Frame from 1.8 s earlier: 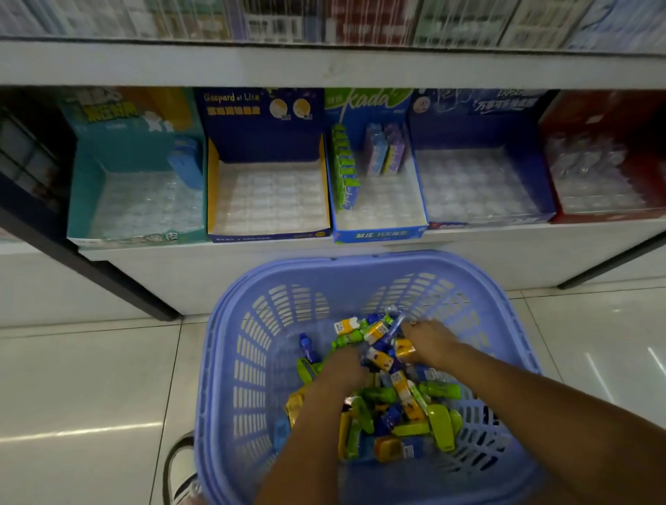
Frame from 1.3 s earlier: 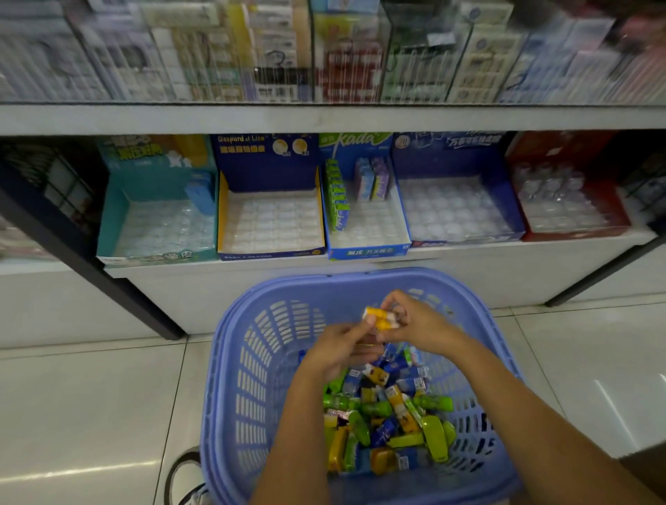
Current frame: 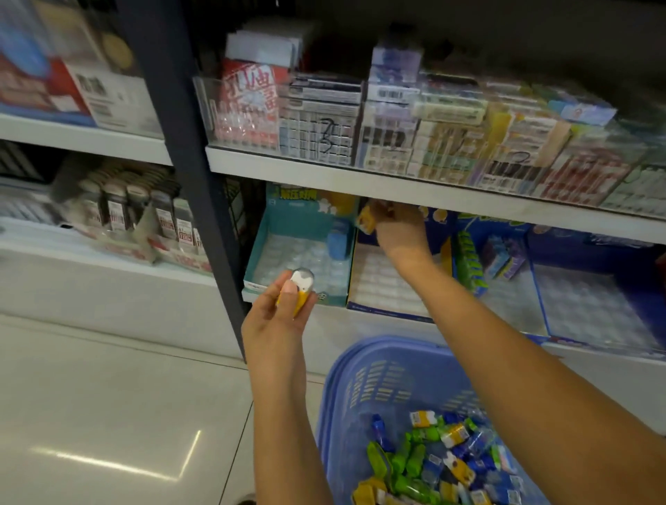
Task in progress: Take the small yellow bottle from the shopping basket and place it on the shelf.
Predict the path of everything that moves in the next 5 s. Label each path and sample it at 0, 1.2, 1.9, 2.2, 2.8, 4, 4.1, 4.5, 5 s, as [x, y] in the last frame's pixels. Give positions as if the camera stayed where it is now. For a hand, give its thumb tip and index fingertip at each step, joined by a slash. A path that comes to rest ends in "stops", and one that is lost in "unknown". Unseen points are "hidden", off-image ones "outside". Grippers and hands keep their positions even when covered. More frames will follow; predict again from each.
small yellow bottle with white top: [366, 219] [371, 239] stops
small yellow bottle with white top: [300, 291] [396, 250] [388, 243] stops
small yellow bottle with white top: hidden hidden hidden hidden hidden [459, 296] [433, 258] [370, 247] [371, 246]
small yellow bottle with white top: hidden hidden hidden hidden hidden [415, 321] [392, 310] [372, 321] [377, 299]
left hand: [288, 282]/[290, 271] [401, 286]/[385, 257] [415, 318]/[403, 293] [424, 348]/[423, 360] [438, 490]/[428, 453] [428, 319]/[435, 315] [408, 310]/[412, 304] [380, 317]/[388, 320] [387, 306]/[376, 293]
right hand: [376, 202]/[372, 212] [404, 244]/[409, 234] [393, 236]/[386, 224] [449, 360]/[452, 360] [453, 464]/[452, 430] [456, 288]/[465, 279] [433, 255]/[443, 247] [372, 242]/[374, 239] [371, 254]/[365, 245]

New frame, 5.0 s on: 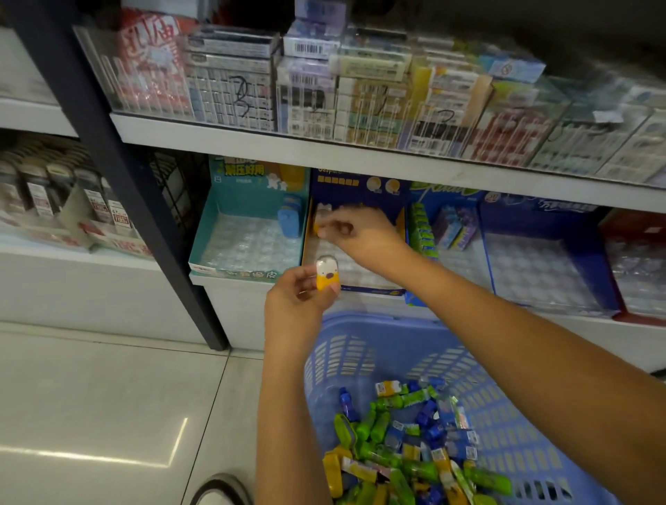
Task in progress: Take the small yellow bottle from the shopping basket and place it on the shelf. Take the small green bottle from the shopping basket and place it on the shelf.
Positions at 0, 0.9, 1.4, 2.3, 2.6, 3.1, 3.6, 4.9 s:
small yellow bottle with white top: [327, 274] [344, 225] stops
small green bottle: hidden hidden hidden hidden [427, 379] [550, 332] [518, 226] [489, 226]
small green bottle: hidden hidden hidden hidden [381, 377] [487, 322] [477, 289] [525, 266]
left hand: [335, 280]/[325, 268] [368, 293]/[356, 267] [372, 370]/[372, 389] [364, 422]/[354, 419] [391, 394]/[394, 396] [526, 341]/[532, 343] [499, 291]/[508, 292] [530, 273]/[546, 272]
right hand: [320, 230]/[316, 221] [351, 220]/[351, 208] [402, 390]/[400, 378] [402, 405]/[397, 390] [419, 382]/[422, 367] [551, 320]/[542, 312] [517, 221]/[514, 222] [549, 262]/[538, 242]

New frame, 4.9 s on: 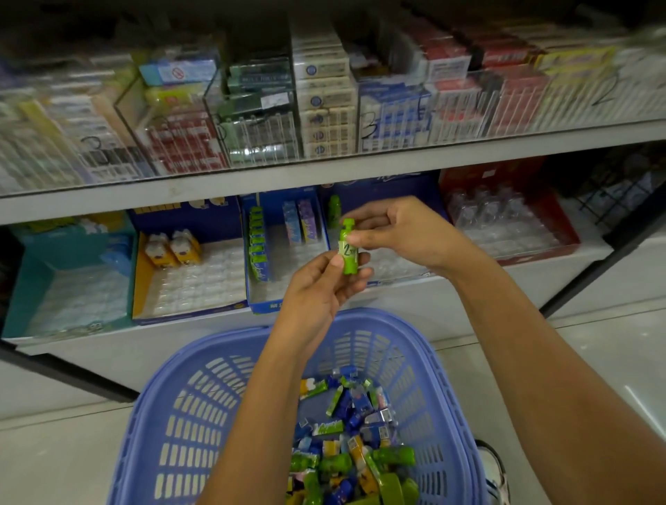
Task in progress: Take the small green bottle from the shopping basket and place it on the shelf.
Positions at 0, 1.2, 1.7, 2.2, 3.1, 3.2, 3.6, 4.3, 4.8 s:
small green bottle: [349, 247] [350, 209] stops
small green bottle: [394, 456] [394, 456] [383, 429] [371, 400] [377, 252] [382, 212] [371, 202] [366, 207] [366, 207]
small green bottle: hidden hidden hidden hidden [351, 287] [348, 282] [353, 285] [341, 281] [329, 261]
left hand: [339, 256]/[359, 250] [358, 348]/[357, 342] [300, 483]/[308, 459] [336, 471]/[338, 454] [369, 279]/[378, 287] [358, 271]/[370, 278] [360, 276]/[371, 280] [336, 259]/[361, 258] [316, 246]/[349, 242]
right hand: [349, 242]/[341, 223] [340, 277]/[352, 278] [390, 461]/[377, 436] [361, 395]/[365, 380] [383, 247]/[383, 233] [387, 212]/[389, 198] [380, 197]/[372, 195] [374, 223]/[375, 215] [328, 288]/[335, 249]

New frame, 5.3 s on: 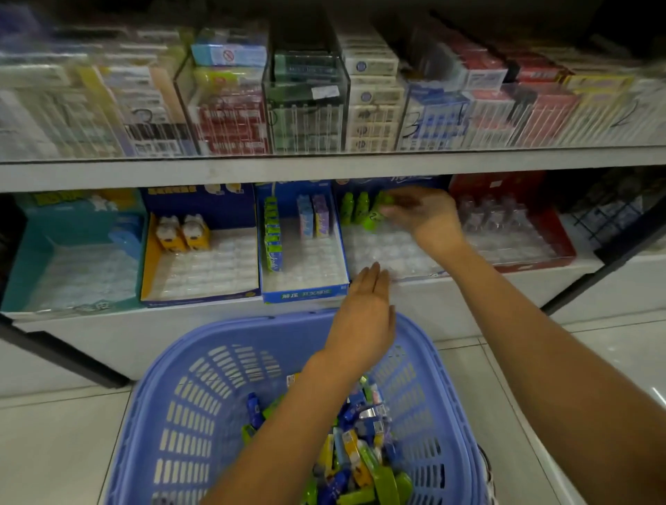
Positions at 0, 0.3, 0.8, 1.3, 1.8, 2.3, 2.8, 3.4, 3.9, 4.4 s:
small green bottle: [376, 211] [358, 213] [352, 217] stops
green and blue gum-pack eraser: hidden hidden hidden hidden hidden [350, 410] [364, 352] [326, 275] [278, 269] [284, 257]
green and blue gum-pack eraser: hidden hidden hidden hidden hidden hidden hidden [298, 300] [262, 290] [261, 304]
left hand: [391, 298]/[382, 260] [389, 308]/[382, 262] [395, 309]/[386, 262] [355, 351]/[355, 343] [282, 469]/[304, 447] [303, 445]/[308, 438] [294, 453]/[292, 450] [311, 296]/[313, 312] [254, 278]/[265, 285] [223, 275]/[236, 283]
right hand: [381, 210]/[383, 198] [354, 213]/[356, 199] [347, 221]/[347, 208] [349, 273]/[356, 258] [367, 464]/[354, 443] [343, 404]/[353, 406] [357, 351]/[350, 354] [323, 272]/[314, 279] [275, 269]/[273, 256] [276, 254]/[273, 240]

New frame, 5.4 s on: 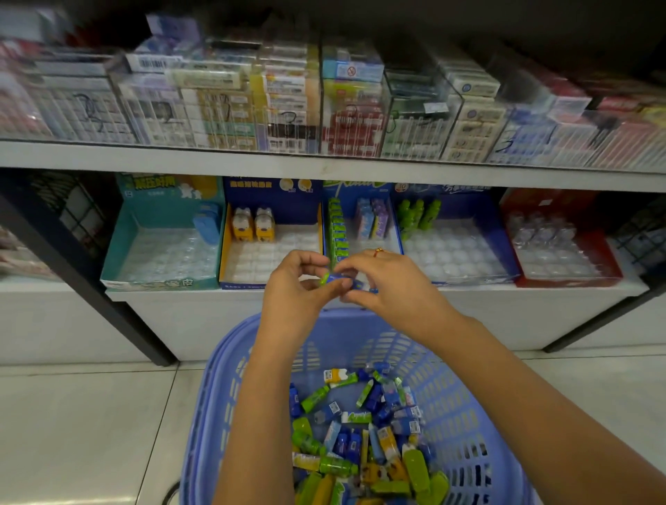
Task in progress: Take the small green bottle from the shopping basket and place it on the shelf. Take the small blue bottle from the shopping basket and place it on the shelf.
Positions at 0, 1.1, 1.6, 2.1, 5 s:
left hand: [347, 276]/[328, 261] [335, 292]/[328, 269] [331, 294]/[331, 276] [357, 426]/[352, 432] [462, 255]/[455, 259]
right hand: [339, 292]/[332, 266] [342, 267]/[341, 257] [345, 268]/[348, 258] [390, 399]/[383, 397] unknown

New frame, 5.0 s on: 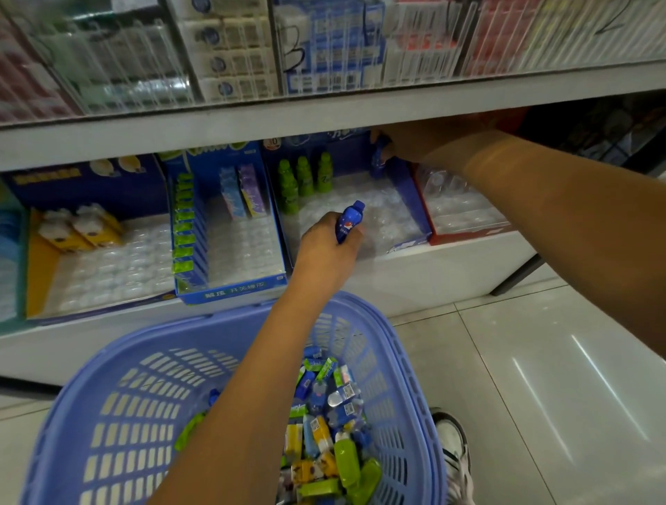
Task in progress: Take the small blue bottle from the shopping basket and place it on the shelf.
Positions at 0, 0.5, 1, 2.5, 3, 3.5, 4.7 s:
small blue bottle: [350, 221] [348, 222] [346, 217] hidden [358, 166] stops
left hand: [357, 222]/[352, 227] [355, 224]/[352, 226] [361, 219]/[351, 210] [374, 264]/[369, 225] [304, 335]/[296, 347] [263, 471]/[262, 456] [181, 313]/[199, 309]

